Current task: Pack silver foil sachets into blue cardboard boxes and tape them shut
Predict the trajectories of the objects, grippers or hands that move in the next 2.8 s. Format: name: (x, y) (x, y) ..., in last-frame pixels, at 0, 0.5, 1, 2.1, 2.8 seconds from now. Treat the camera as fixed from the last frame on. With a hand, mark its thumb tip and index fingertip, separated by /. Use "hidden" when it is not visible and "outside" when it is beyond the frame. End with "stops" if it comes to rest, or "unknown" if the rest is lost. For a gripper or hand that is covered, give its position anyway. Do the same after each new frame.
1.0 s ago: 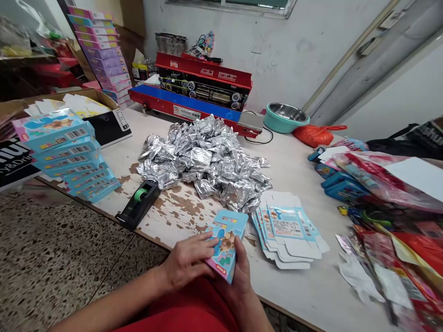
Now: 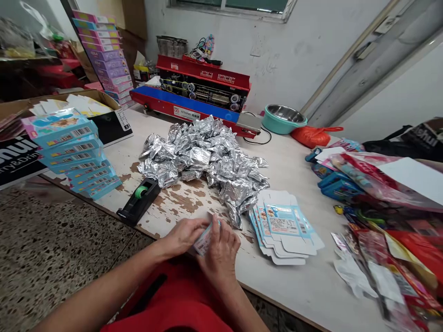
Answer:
blue cardboard box: (205, 239) (197, 245) (179, 266) (135, 248) (133, 247)
left hand: (205, 227)/(210, 225) (189, 233)/(189, 217) (185, 242)/(188, 244) (151, 232)/(152, 226) (121, 212)/(121, 215)
right hand: (206, 247)/(217, 216) (202, 246)/(214, 224) (201, 257)/(206, 253) (185, 246)/(193, 240) (183, 237)/(192, 232)

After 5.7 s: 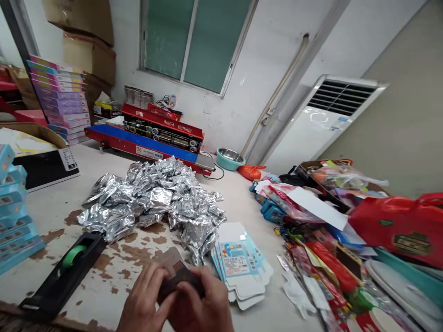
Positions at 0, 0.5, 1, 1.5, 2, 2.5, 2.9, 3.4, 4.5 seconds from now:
blue cardboard box: (177, 277) (157, 298) outside outside outside outside outside outside (162, 296)
left hand: (172, 289)/(168, 283) (149, 282)/(137, 261) (140, 293)/(146, 295) (144, 318)/(156, 307) (121, 328)/(132, 313) (32, 295)/(32, 290) (31, 294)/(27, 302) (29, 313)/(23, 321) (137, 330)/(142, 310)
right hand: (183, 282)/(184, 273) (163, 307)/(177, 268) (158, 303)/(164, 296) outside/(164, 284) (146, 323)/(148, 316) (149, 296)/(158, 284) (148, 295)/(156, 285) (144, 292)/(153, 284) (176, 281)/(164, 272)

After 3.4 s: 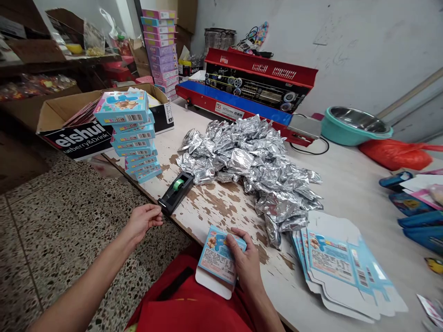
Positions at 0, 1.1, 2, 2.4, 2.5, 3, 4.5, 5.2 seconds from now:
blue cardboard box: (221, 257) (248, 248) (246, 246) (241, 245) (246, 242) (223, 279) (212, 280) (213, 273)
silver foil sachet: hidden (210, 174) (238, 207) hidden hidden hidden hidden hidden
left hand: (163, 208)/(160, 210) (228, 260)/(234, 250) (229, 202)/(227, 193) (242, 234)/(247, 235) (245, 240)/(250, 236) (225, 252)/(224, 237) (213, 249)/(214, 249) (168, 199)/(164, 201)
right hand: (228, 235)/(231, 231) (266, 246)/(246, 229) (240, 258)/(263, 229) (233, 250)/(255, 227) (234, 245)/(263, 227) (236, 267)/(239, 258) (226, 255)/(226, 257) (217, 247)/(222, 243)

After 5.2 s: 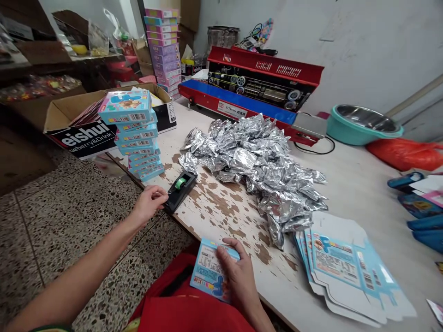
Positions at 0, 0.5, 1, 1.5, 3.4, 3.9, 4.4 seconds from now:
blue cardboard box: (215, 270) (214, 267) (220, 240) (219, 234) (139, 102) (186, 109) hidden
stack of blue cardboard boxes: (140, 147) (140, 147) (140, 147) (140, 147) (145, 145) (164, 140) (241, 236)
left hand: (170, 197)/(166, 199) (167, 207)/(165, 208) (205, 230)/(201, 226) (218, 243)/(217, 221) unknown
right hand: (218, 245)/(224, 242) (218, 242)/(222, 241) (220, 243)/(228, 229) (230, 231)/(235, 219) (137, 91)/(146, 103) (191, 99)/(186, 110) (313, 300)/(298, 278)

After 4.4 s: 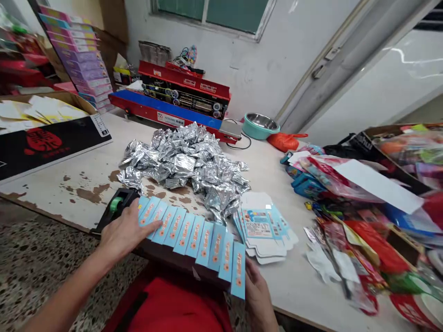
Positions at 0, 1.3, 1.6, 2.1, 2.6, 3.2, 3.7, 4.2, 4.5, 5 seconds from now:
stack of blue cardboard boxes: (192, 236) (183, 235) (186, 240) (188, 253) (183, 250) (185, 252) (183, 257) (189, 251) (193, 250) (192, 243)
left hand: (159, 219)/(138, 200) (138, 233)/(127, 210) (147, 246)/(130, 218) (146, 223)/(131, 205) (137, 221)/(132, 207) (145, 230)/(133, 212) (142, 232)/(134, 218) (146, 251)/(131, 218) (152, 244)/(135, 218) (138, 220)/(129, 207)

